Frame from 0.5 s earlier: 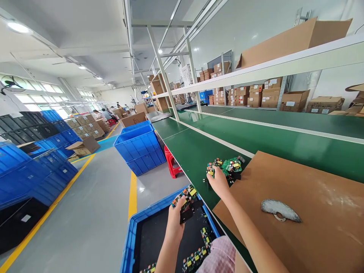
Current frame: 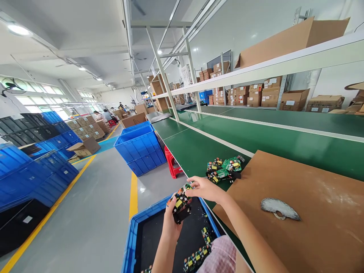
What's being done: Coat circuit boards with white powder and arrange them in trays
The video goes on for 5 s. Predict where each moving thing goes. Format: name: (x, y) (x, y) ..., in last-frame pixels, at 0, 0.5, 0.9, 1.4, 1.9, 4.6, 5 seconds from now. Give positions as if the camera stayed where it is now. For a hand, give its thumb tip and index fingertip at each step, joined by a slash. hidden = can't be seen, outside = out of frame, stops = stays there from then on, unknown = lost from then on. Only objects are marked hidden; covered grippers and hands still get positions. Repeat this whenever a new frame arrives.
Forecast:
circuit board strip: (182, 200) (187, 193) (188, 192) (186, 194) (182, 202) hidden hidden
left hand: (178, 196)/(180, 191) (185, 196)/(187, 193) (188, 197)/(188, 193) (184, 198)/(185, 193) (176, 198)/(176, 197) outside outside
right hand: (184, 195)/(185, 182) (187, 194)/(192, 194) (189, 192)/(189, 191) (186, 193)/(196, 191) (180, 188)/(186, 194) unknown

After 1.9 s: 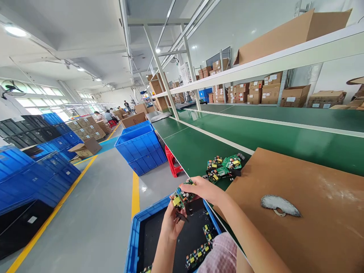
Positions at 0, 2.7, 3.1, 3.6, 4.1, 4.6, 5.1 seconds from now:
circuit board strip: hidden outside outside (162, 212) (175, 208) (186, 184) (187, 196)
left hand: (176, 197)/(176, 196) outside outside (162, 211)/(161, 208) (164, 192)/(170, 183) (179, 193)/(182, 188) (181, 204)/(183, 197)

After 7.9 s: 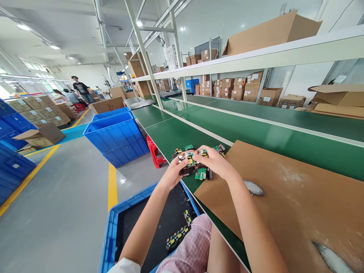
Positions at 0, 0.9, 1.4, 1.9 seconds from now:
circuit board strip: (190, 160) (186, 160) (186, 166) (173, 159)
left hand: (190, 160)/(192, 153) (185, 161)/(186, 157) (182, 166)/(188, 161) (176, 158)/(177, 160)
right hand: (193, 156)/(196, 156) (187, 160)/(194, 160) (187, 162)/(192, 165) (201, 156)/(206, 160)

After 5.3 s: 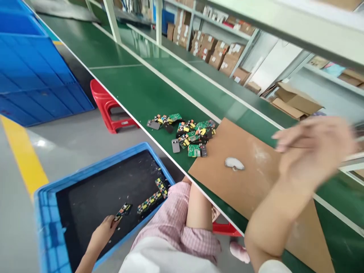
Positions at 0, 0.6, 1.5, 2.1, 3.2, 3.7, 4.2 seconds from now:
circuit board strip: (121, 213) (178, 167) (199, 145) (187, 141) (131, 174) (145, 172) (158, 170)
left hand: (117, 218)/(117, 223) (175, 171)/(175, 166) (195, 157)/(190, 135) (185, 146)/(176, 131) (123, 172)/(123, 167) unknown
right hand: (294, 121)/(279, 121) (186, 171)/(174, 151) (218, 142)/(210, 139) (202, 142)/(206, 137) (201, 143)/(211, 146) (205, 132)/(206, 128) (199, 138)/(195, 129)

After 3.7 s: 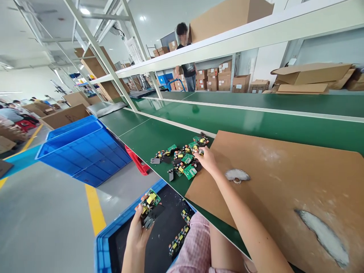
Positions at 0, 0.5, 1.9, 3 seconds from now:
circuit board strip: (146, 205) (155, 201) (143, 203) (146, 206)
right hand: (195, 153)/(197, 149) (177, 164)/(177, 156) (142, 202)/(153, 195) (140, 197)/(143, 198)

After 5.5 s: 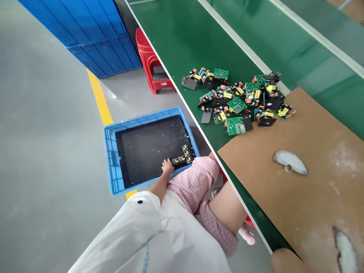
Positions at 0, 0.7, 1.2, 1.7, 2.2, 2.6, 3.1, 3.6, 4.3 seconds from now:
circuit board strip: (177, 161) (173, 163) (169, 147) (200, 167) (240, 211) (222, 213) (216, 199) (221, 207) (186, 192)
left hand: (174, 165)/(170, 161) (171, 165)/(169, 163) (163, 156)/(162, 151) (194, 180)/(184, 171) (190, 219)/(191, 174) (175, 183)/(173, 146) (177, 172)/(172, 146) (177, 183)/(173, 158) (158, 170)/(162, 144)

